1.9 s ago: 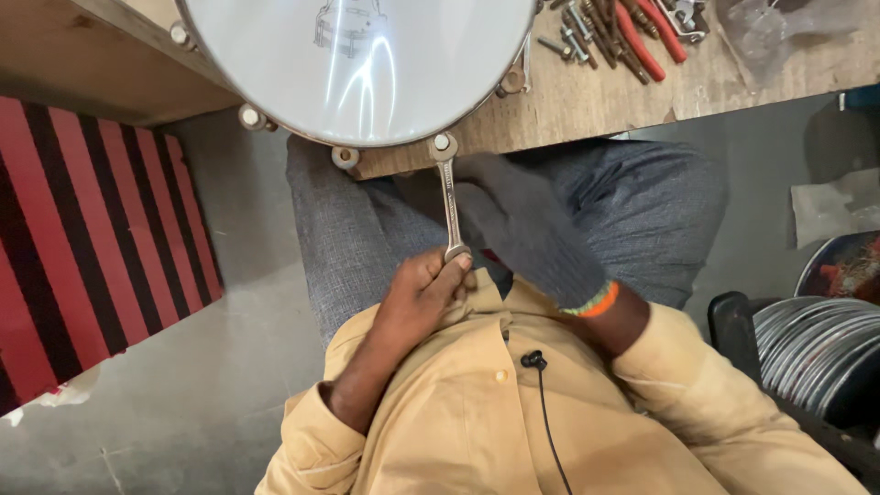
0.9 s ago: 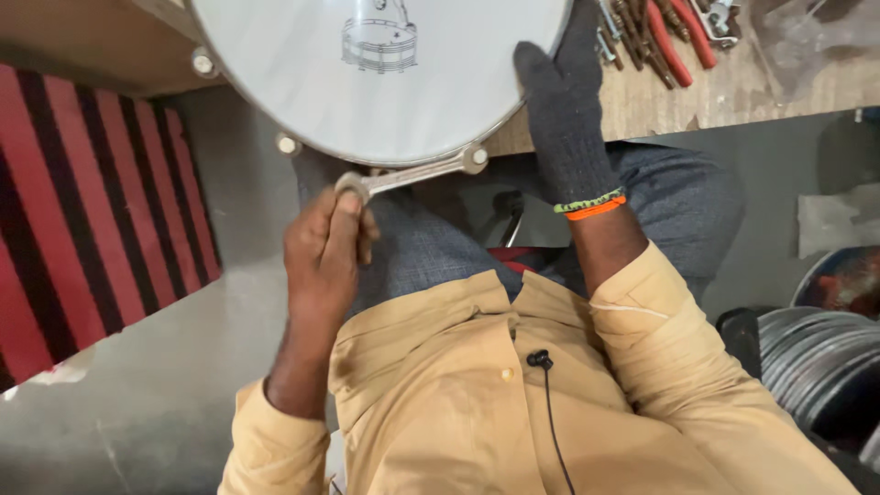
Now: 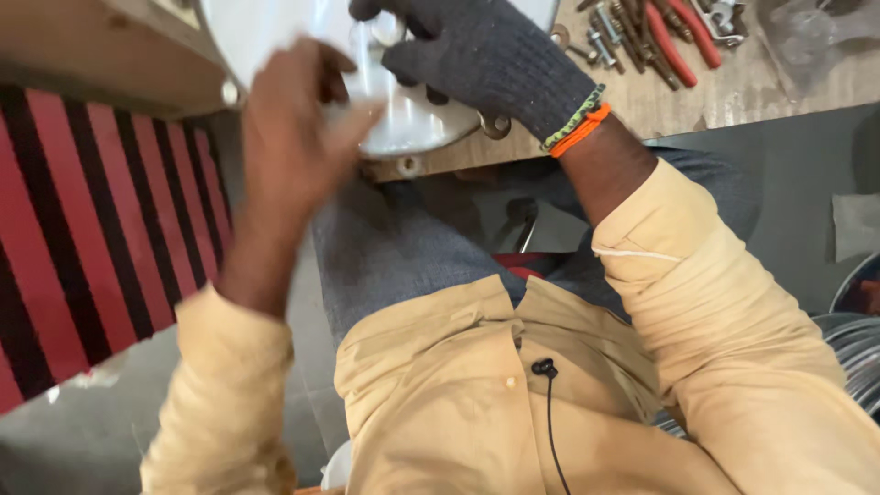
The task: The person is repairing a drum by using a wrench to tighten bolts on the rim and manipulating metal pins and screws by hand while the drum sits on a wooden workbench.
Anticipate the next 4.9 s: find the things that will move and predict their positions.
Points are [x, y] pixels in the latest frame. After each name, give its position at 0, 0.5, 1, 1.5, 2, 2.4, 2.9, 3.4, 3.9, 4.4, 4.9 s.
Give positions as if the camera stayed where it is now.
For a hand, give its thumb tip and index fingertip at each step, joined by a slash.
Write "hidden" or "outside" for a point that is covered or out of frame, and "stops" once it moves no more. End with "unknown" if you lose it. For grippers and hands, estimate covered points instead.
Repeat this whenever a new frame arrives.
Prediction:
white-headed drum: [378, 48] [342, 55] [352, 51] [313, 42] [335, 31] [333, 39] [327, 45] [358, 56] [346, 58] [315, 51] [340, 65]
silver open-ended wrench: [433, 76] [492, 105] [550, 133] [469, 174] [475, 156] [477, 162] [473, 173] [475, 205] [414, 151] [480, 83] [482, 127]
long silver bolt: [466, 156] [480, 148] [494, 139] [480, 107] [509, 92] [511, 101] [507, 115] [515, 150] hidden hidden hidden
left hand: [399, 117]/[363, 91] [441, 168]/[406, 164] [435, 165]/[402, 162] [429, 152]/[399, 153] [443, 272]/[408, 167] [454, 262]/[410, 213] [451, 247]/[408, 211] [418, 250]/[387, 167] [433, 199]/[388, 176] [422, 184]/[383, 172] [411, 170]/[388, 169]

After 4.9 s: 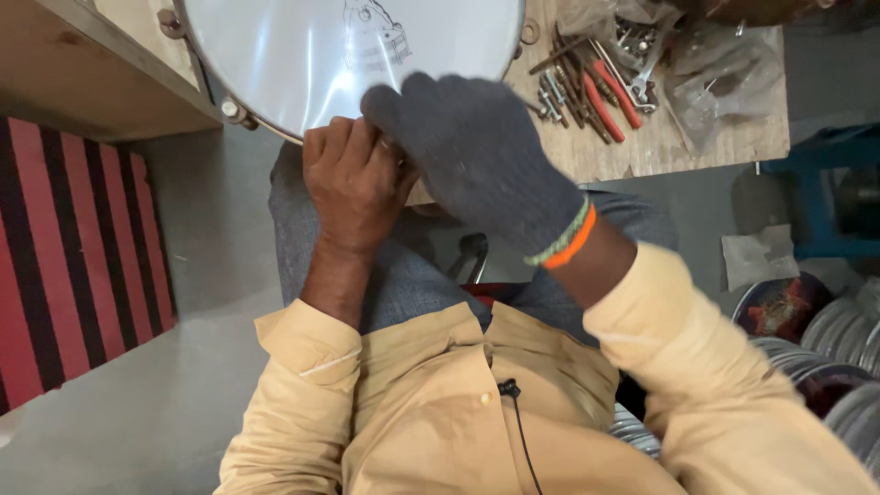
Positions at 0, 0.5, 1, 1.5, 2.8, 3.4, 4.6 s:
white-headed drum: [351, 44] [329, 31] [269, 23] [328, 31] [336, 23] [330, 10] [364, 31]
silver open-ended wrench: [479, 105] [488, 157] [523, 154] [525, 209] [518, 158] [459, 110] [497, 89]
long silver bolt: hidden [499, 111] [414, 63] [414, 63] [489, 117] hidden hidden
left hand: [411, 150]/[392, 148] [409, 166]/[389, 165] [369, 135]/[323, 159] [394, 191]/[379, 182] [435, 158]/[416, 167] [423, 177]/[413, 183] [452, 178]/[442, 168]
right hand: [405, 142]/[390, 110] [441, 241]/[453, 227] [524, 184]/[532, 119] [530, 230]/[511, 239] [541, 187]/[519, 189] [393, 49]/[407, 10] [512, 129]/[506, 118]

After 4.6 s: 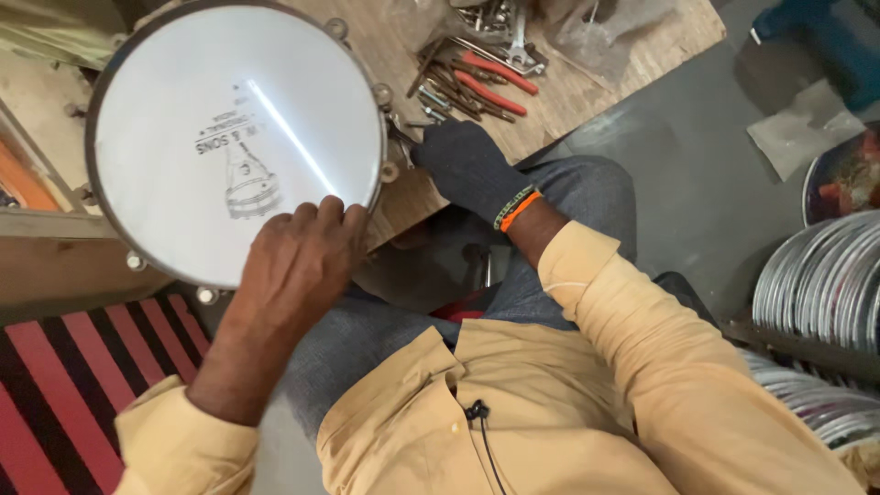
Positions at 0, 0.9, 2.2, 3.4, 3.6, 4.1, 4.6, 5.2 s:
white-headed drum: [236, 148] [258, 140] [267, 139] [187, 145] stops
long silver bolt: hidden hidden hidden [400, 263] [404, 262] [392, 291] [394, 311] [391, 308]
left hand: [353, 233]/[339, 228] [364, 240]/[330, 251] [371, 231]/[338, 251] [377, 285]/[368, 273] [378, 283]/[366, 273] [399, 292]/[393, 288] [414, 307]/[414, 321] [408, 305]/[412, 318]
right hand: [429, 169]/[421, 162] [406, 261]/[397, 241] [393, 256]/[385, 233] [421, 259]/[414, 230] [423, 260]/[417, 229] [404, 267]/[400, 265] [437, 71]/[429, 61] [445, 83]/[445, 69]

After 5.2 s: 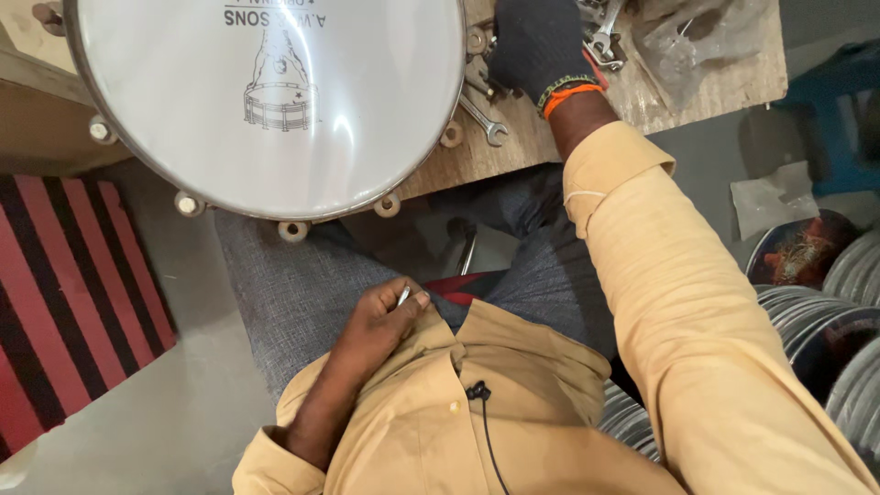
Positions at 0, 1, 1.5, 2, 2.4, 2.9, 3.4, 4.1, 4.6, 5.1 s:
long silver bolt: [403, 296] [398, 287] [401, 255] [405, 266] [407, 276] [406, 266] [399, 267] [404, 280] [407, 289] [413, 297]
silver bolt with nut: hidden hidden [469, 173] [430, 257] [436, 270] [449, 266] [444, 258] [438, 271] [438, 287] [448, 295]
left hand: [425, 297]/[426, 311] [418, 287]/[425, 304] [426, 254]/[433, 237] [430, 269]/[420, 274] [441, 284]/[424, 279] [426, 265]/[420, 284] [420, 259]/[414, 271] [415, 260]/[416, 293] [442, 301]/[429, 294] [454, 306]/[427, 309]
right hand: [505, 52]/[509, 35] [502, 106]/[511, 95] [481, 183]/[474, 186] [457, 253]/[447, 250] [455, 268]/[450, 253] [480, 260]/[467, 226] [484, 253]/[470, 234] [472, 273]/[466, 246] [463, 284]/[458, 273] [460, 299]/[455, 283]

